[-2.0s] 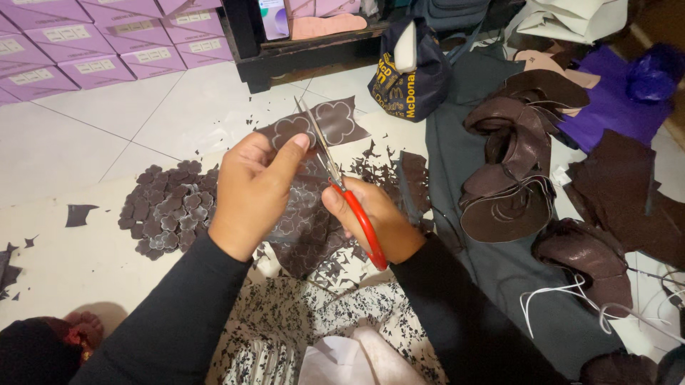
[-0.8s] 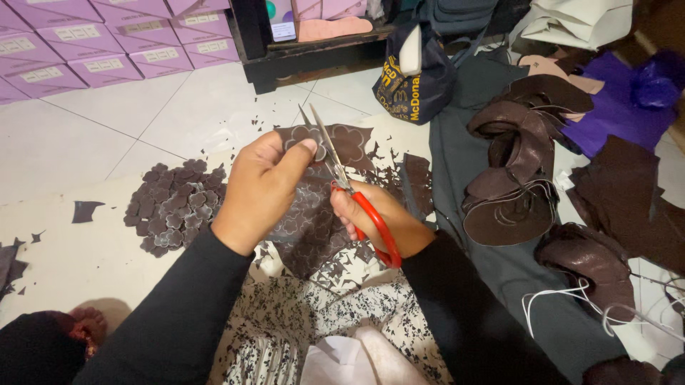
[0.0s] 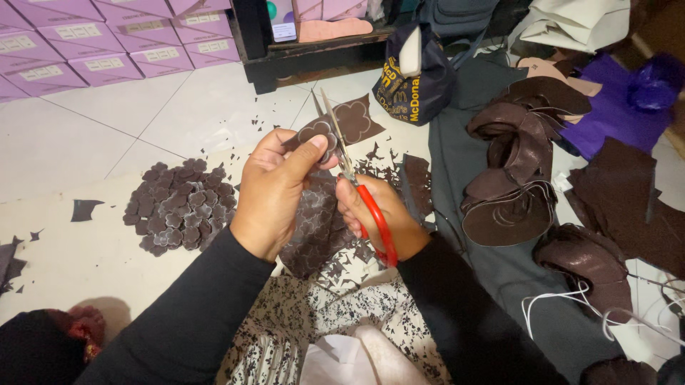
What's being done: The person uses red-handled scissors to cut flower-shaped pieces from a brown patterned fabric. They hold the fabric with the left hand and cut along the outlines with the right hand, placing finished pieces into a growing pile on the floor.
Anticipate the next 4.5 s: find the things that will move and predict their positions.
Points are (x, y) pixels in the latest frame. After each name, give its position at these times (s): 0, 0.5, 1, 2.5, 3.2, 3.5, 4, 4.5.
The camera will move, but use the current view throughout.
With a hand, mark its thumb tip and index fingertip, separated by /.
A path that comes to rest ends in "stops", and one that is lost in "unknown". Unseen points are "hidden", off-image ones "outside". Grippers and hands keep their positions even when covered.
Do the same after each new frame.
red-handled scissors: (354, 180) (353, 182) (352, 181) (350, 183) (341, 188) (343, 190) stops
brown fabric piece with flower outline: (316, 139) (310, 142) (307, 138) (299, 144) (288, 140) (292, 139) (249, 120) (281, 135)
brown fabric piece with flower outline: (356, 120) (356, 131) (351, 122) (340, 125) (340, 144) (341, 149) (289, 123) (322, 140)
left hand: (317, 141)/(313, 140) (314, 145)/(318, 141) (310, 140)/(314, 136) (306, 144)/(308, 137) (297, 140)/(300, 138) (301, 137)/(303, 135) (257, 115)/(256, 115) (288, 130)/(294, 135)
right hand: (341, 184)/(345, 206) (346, 189)/(351, 217) (342, 187)/(354, 212) (337, 190)/(357, 215) (332, 199)/(350, 224) (331, 198)/(342, 226) (350, 195)/(367, 240) (343, 196)/(361, 234)

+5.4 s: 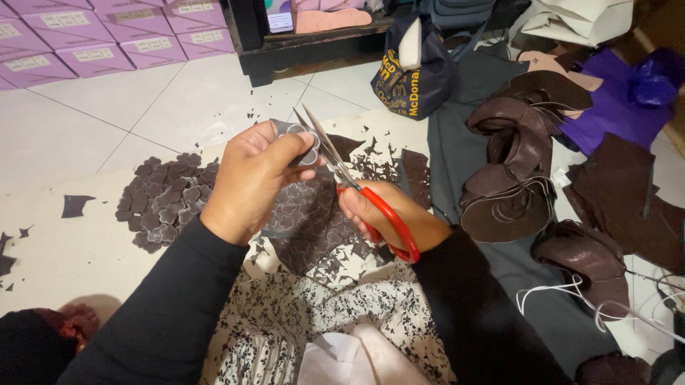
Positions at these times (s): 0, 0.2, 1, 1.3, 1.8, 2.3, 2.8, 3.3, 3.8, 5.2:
red-handled scissors: (352, 184) (354, 181) (347, 173) (338, 152) (312, 139) (337, 119) (379, 119) (385, 118) (348, 133) (332, 150)
brown fabric piece with flower outline: (299, 143) (299, 141) (283, 133) (262, 140) (289, 164) (298, 148) (320, 141) (322, 138) (302, 114) (281, 106)
brown fabric piece with flower outline: (341, 148) (343, 143) (302, 146) (277, 150) hidden hidden hidden hidden hidden (273, 165)
left hand: (302, 134)/(311, 139) (302, 132)/(309, 136) (290, 129)/(293, 132) (279, 125)/(272, 131) (313, 146)/(295, 142) (314, 141)/(292, 123) (311, 128)/(305, 111) (295, 106)/(313, 116) (307, 101)/(306, 95) (287, 102)/(286, 105)
right hand: (349, 190)/(360, 222) (349, 186)/(362, 219) (332, 174)/(357, 206) (306, 151)/(330, 176) (275, 146)/(284, 129) (291, 120)/(310, 118) (332, 124)/(352, 123) (336, 123)/(357, 124) (319, 147)/(334, 156) (312, 153)/(337, 179)

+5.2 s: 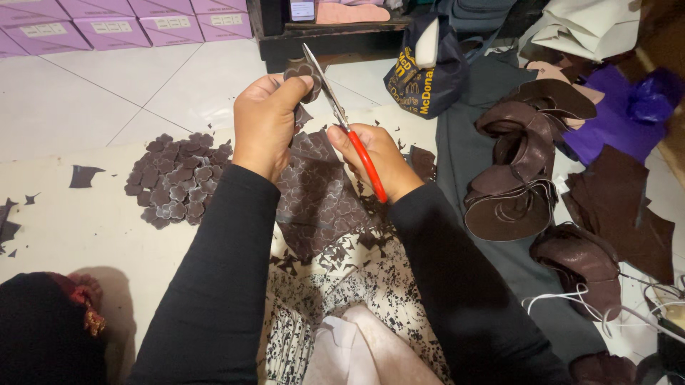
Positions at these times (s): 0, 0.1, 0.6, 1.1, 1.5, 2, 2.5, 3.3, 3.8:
brown fabric piece with flower outline: (302, 79) (300, 79) (303, 90) (303, 90) (310, 96) (302, 97) (320, 92) (307, 95) (314, 96)
left hand: (308, 75)/(306, 79) (307, 74)/(306, 76) (312, 87)/(312, 89) (310, 85)/(309, 89) (316, 92)/(315, 99) (308, 95)/(308, 100) (323, 89)/(320, 96) (311, 90)/(312, 96) (316, 91)/(319, 93)
right hand: (327, 127)/(348, 155) (327, 127)/(348, 155) (334, 140)/(346, 165) (338, 136)/(354, 165) (342, 141)/(347, 170) (339, 144)/(355, 171) (345, 130)/(349, 162) (340, 139)/(357, 166) (347, 140)/(349, 170)

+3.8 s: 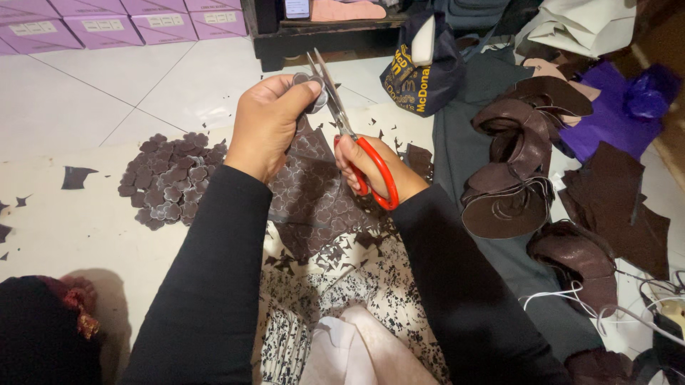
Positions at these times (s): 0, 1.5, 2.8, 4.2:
red-handled scissors: (347, 130) (363, 121) (383, 109) (383, 111)
brown fabric piece with flower outline: (310, 92) (309, 97) (237, 124) hidden
left hand: (313, 86)/(316, 89) (310, 84)/(319, 77) (252, 111)/(247, 117) (311, 104)/(308, 100)
right hand: (345, 138)/(347, 168) (339, 131)/(353, 156) (339, 120)/(358, 121) (343, 127)/(352, 139)

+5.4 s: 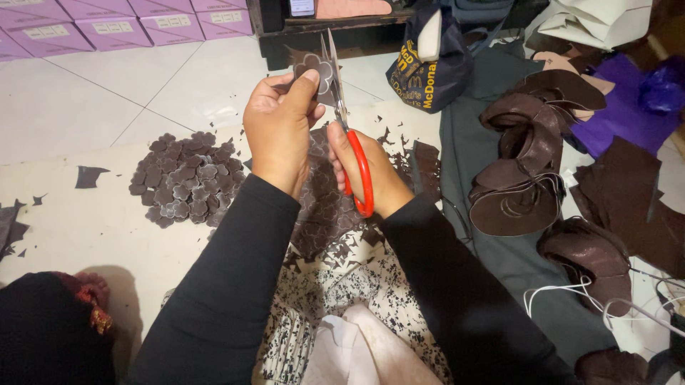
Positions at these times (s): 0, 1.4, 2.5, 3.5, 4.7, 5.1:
brown fabric piece with flower outline: (314, 75) (313, 73) (304, 76) (302, 85) (297, 79) (310, 84)
left hand: (309, 72)/(300, 75) (314, 73)/(301, 76) (301, 73)/(285, 75) (305, 83)/(296, 76) (304, 81)/(287, 70) (318, 87)/(308, 82)
right hand: (336, 125)/(335, 161) (337, 123)/(343, 160) (335, 133)/(347, 164) (338, 146)/(345, 173) (339, 144)/(355, 170) (343, 139)/(352, 167)

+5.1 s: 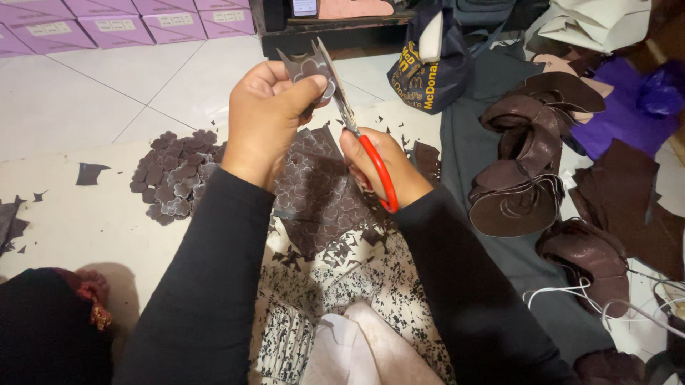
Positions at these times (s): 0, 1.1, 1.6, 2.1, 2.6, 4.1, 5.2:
right hand: (344, 134)/(353, 163) (340, 127)/(349, 159) (340, 124)/(347, 157) (343, 122)/(341, 154) (346, 130)/(337, 160) (347, 131)/(342, 160) (336, 144)/(342, 166)

